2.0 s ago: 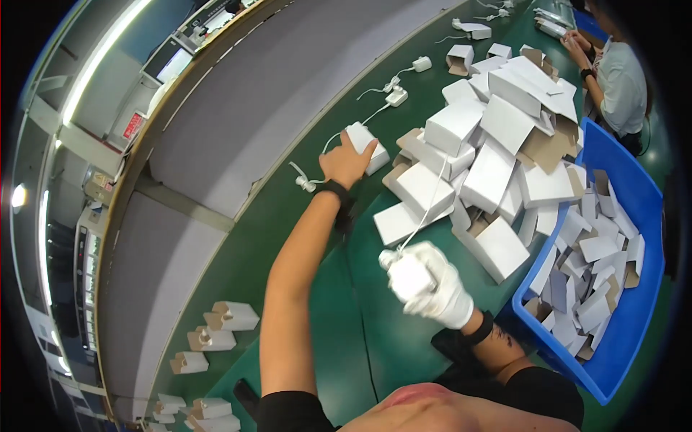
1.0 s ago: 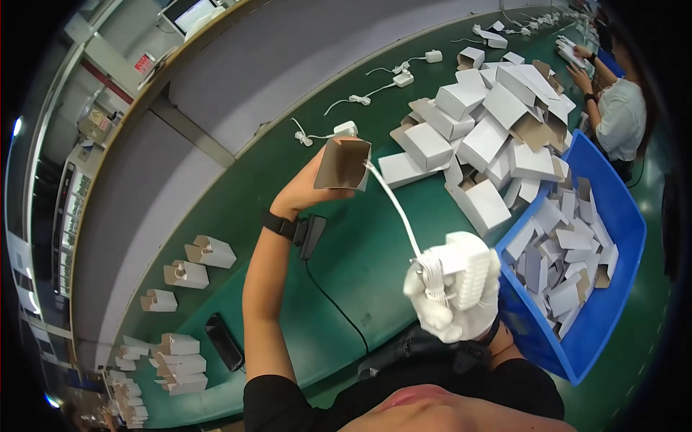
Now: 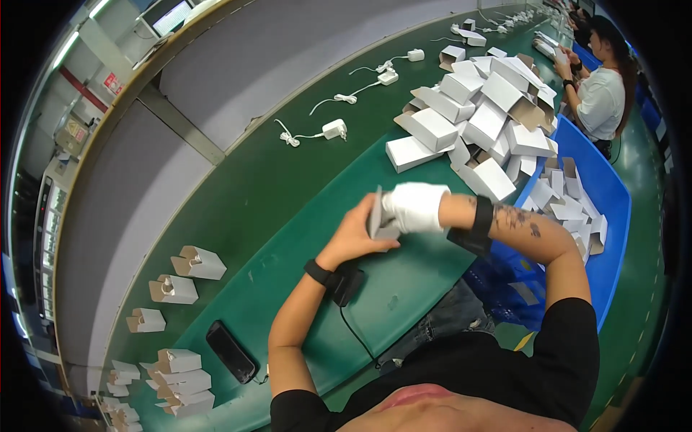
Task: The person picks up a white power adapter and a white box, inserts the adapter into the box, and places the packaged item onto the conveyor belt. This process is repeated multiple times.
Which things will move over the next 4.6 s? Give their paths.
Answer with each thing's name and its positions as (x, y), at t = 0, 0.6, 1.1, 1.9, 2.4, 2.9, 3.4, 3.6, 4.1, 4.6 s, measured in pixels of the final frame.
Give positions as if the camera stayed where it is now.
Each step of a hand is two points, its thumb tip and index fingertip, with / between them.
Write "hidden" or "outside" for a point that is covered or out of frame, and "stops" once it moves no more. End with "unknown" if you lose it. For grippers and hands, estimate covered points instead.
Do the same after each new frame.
white power adapter: (334, 130) (325, 144) (290, 107) (424, 201) (470, 209) (414, 230) (315, 193) (277, 180) (253, 192) (253, 192)
white power adapter: (388, 78) (388, 78) (388, 78) (388, 78) (388, 78) (388, 78) (388, 78) (388, 78) (347, 118) (299, 142)
small white cardboard box: (382, 217) (196, 256) stops
small white cardboard box: (410, 152) (410, 152) (410, 152) (410, 152) (410, 162) (395, 228) (374, 227) (275, 187) (240, 209) (240, 209)
left hand: (393, 239)/(382, 191) (235, 197)/(212, 190) (312, 168)/(337, 169) (401, 172)/(398, 151) (401, 187)/(387, 154) (395, 257)/(393, 214) (381, 236)/(367, 195) (296, 198)/(274, 172) (246, 191)/(216, 182) (307, 173)/(321, 168)
right hand: (387, 228)/(381, 221) (335, 147)/(327, 145) (297, 132)/(293, 112) (417, 223)/(420, 195) (477, 219)/(458, 199) (425, 245)/(409, 215) (386, 220)/(375, 210) (344, 117)/(339, 97) (340, 123)/(335, 114) (286, 152)/(285, 137)

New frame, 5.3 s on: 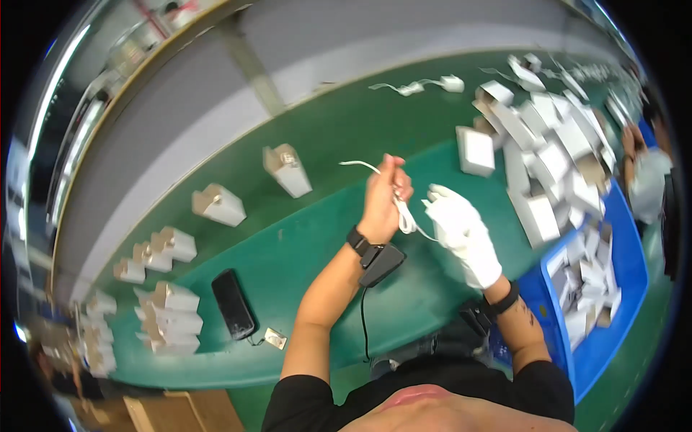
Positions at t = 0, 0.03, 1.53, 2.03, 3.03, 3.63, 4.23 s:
white power adapter: (452, 83) (452, 83) (452, 83) (452, 83) (440, 116) (455, 180) (479, 189)
small white cardboard box: (476, 150) (476, 150) (426, 226) (410, 188) (290, 170) stops
left hand: (387, 159)/(403, 169) (395, 158)/(410, 167) (417, 244)/(423, 204) (420, 208)/(412, 171) (380, 138)/(396, 140) (424, 122)/(445, 125) (413, 147)/(426, 122)
right hand: (441, 222)/(442, 213) (439, 221)/(438, 210) (442, 232)/(436, 216) (423, 200)/(420, 199) (435, 127)/(435, 110) (461, 201)/(443, 176) (475, 196)/(480, 165)

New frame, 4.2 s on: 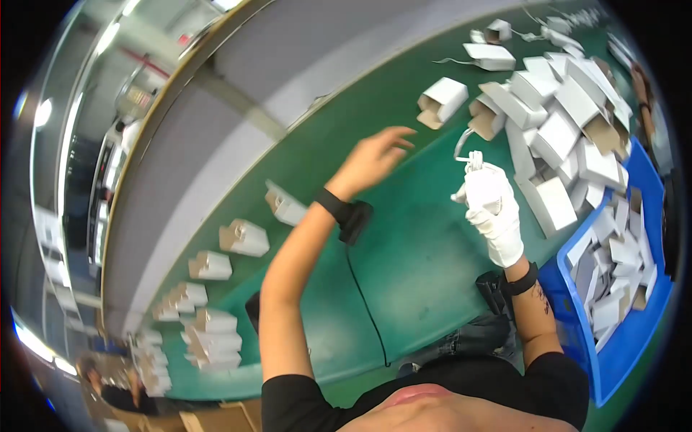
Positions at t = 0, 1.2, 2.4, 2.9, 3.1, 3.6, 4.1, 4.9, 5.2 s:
white power adapter: (482, 189) (448, 216) (402, 235) hidden hidden hidden hidden hidden hidden
white power adapter: hidden hidden (435, 60) (435, 60) (435, 60) (435, 60) (435, 60) (435, 60) (412, 60)
small white cardboard box: (442, 102) (405, 209) (396, 243) (298, 192) (270, 206) stops
left hand: (407, 157)/(416, 127) (383, 227)/(393, 184) (423, 253)/(410, 205) (325, 187)/(303, 174) (308, 181)/(276, 178) (409, 184)/(416, 182) (422, 194)/(423, 193) (421, 194)/(424, 193) (422, 197)/(426, 198)
right hand: (470, 203)/(476, 166) (450, 228)/(443, 192) (428, 248)/(421, 246) (452, 268)/(452, 252) (448, 258)/(458, 252) (420, 159)/(430, 178) (417, 178)/(429, 196) (397, 122)/(402, 137) (410, 53)/(417, 53)

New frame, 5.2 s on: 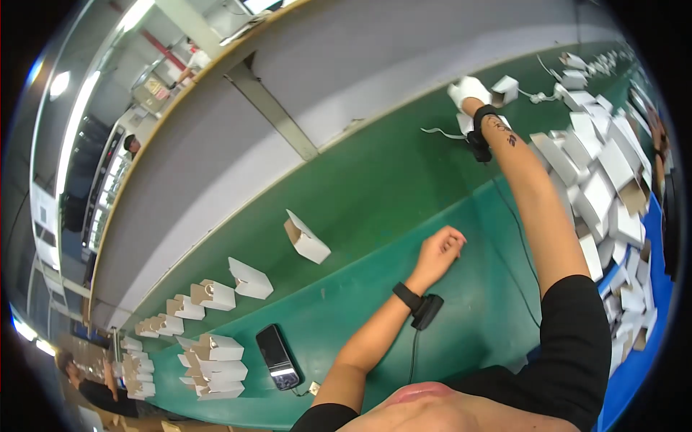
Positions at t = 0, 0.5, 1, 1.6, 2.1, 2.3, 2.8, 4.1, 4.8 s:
white power adapter: (458, 94) (472, 91) (477, 84) (422, 154) (452, 231) (483, 203) (512, 214) (507, 278) (488, 253)
small white cardboard box: (469, 124) (469, 124) (469, 124) (469, 124) (469, 124) (469, 124) (466, 145) (447, 228) (467, 264)
left hand: (459, 240)/(464, 241) (465, 250)/(467, 246) (469, 240)/(470, 239) (387, 187)/(409, 176) (428, 201)/(441, 187) (451, 190)/(458, 175) (479, 168)/(477, 127) (453, 263)/(451, 210) (474, 293)/(474, 234)
right hand: (454, 85)/(459, 86) (473, 97)/(478, 97) (471, 86)/(472, 88) (424, 148)/(418, 144) (438, 239)/(438, 225) (467, 221)/(469, 204) (495, 233)/(512, 201) (500, 265)/(509, 233) (489, 261)/(479, 243)

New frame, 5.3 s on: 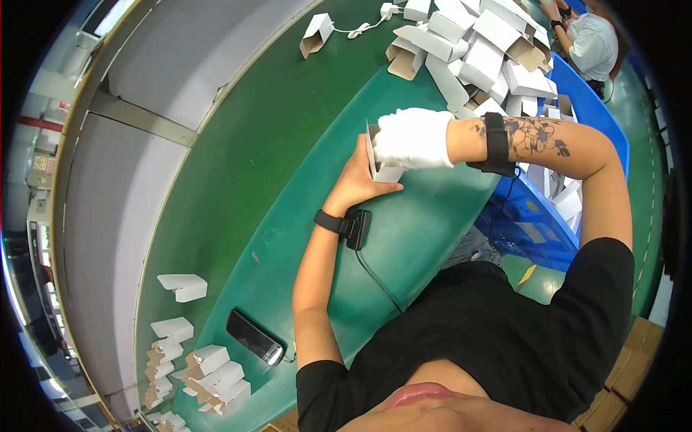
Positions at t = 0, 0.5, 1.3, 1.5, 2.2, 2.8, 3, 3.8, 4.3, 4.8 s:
white power adapter: (383, 149) (316, 145) (214, 150) (214, 150) hidden hidden hidden hidden hidden hidden
white power adapter: (387, 10) (387, 10) outside outside (359, 90) (323, 118) (355, 155) (401, 90) (400, 75) (486, 135)
small white cardboard box: (383, 159) (357, 149) (205, 231) stops
small white cardboard box: (317, 35) (317, 35) (317, 35) (317, 35) (317, 35) (317, 35) (317, 35) (279, 60) (364, 161) (390, 153)
left hand: (404, 185)/(379, 132) (375, 162)/(340, 122) (207, 151)/(170, 164) (262, 129)/(249, 120) (291, 122)/(298, 111) (264, 157)/(285, 140) (286, 140)/(306, 125) (277, 72)/(266, 67) (334, 179)/(312, 130) (396, 182)/(386, 143)
right hand: (400, 161)/(391, 149) (363, 131)/(360, 125) outside outside (359, 91)/(336, 83) (335, 146)/(316, 127) (353, 167)/(337, 150) (392, 106)/(394, 82) (389, 82)/(372, 79) (496, 143)/(449, 140)

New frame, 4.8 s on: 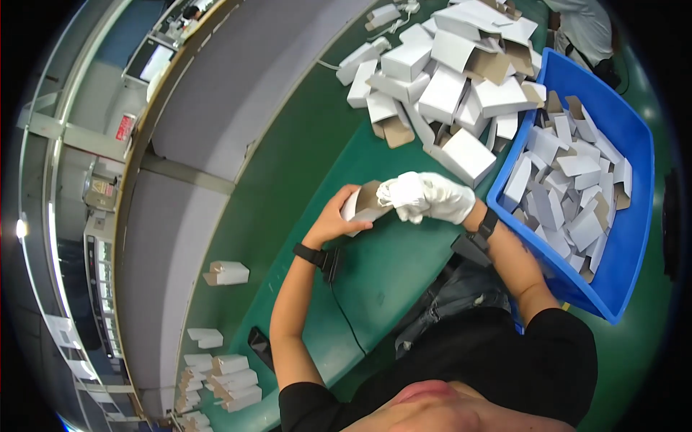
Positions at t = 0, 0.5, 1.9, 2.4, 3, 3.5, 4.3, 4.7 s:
white power adapter: (398, 191) (389, 203) hidden (266, 206) (262, 212) hidden hidden hidden
white power adapter: (382, 44) (382, 44) (382, 44) (377, 50) (373, 56) (295, 41) (375, 195) (402, 184)
small white cardboard box: (363, 205) (374, 225) (344, 233) (266, 207) (258, 207) (234, 233) stops
small white cardboard box: (362, 83) (362, 83) (362, 83) (362, 83) (362, 83) (362, 83) (362, 83) (327, 142)
left hand: (369, 229)/(363, 195) (380, 247)/(367, 214) (371, 244)/(348, 215) (275, 206)/(262, 204) (274, 209)/(257, 207) (277, 181)/(299, 165) (320, 155)/(337, 152) (333, 161)/(316, 147)
right hand: (425, 193)/(387, 195) (392, 213)/(381, 196) (359, 236)/(360, 230) (353, 38)/(362, 33) (360, 60)/(367, 53) (279, 22)/(280, 21) (370, 193)/(364, 193) (386, 187)/(386, 176)

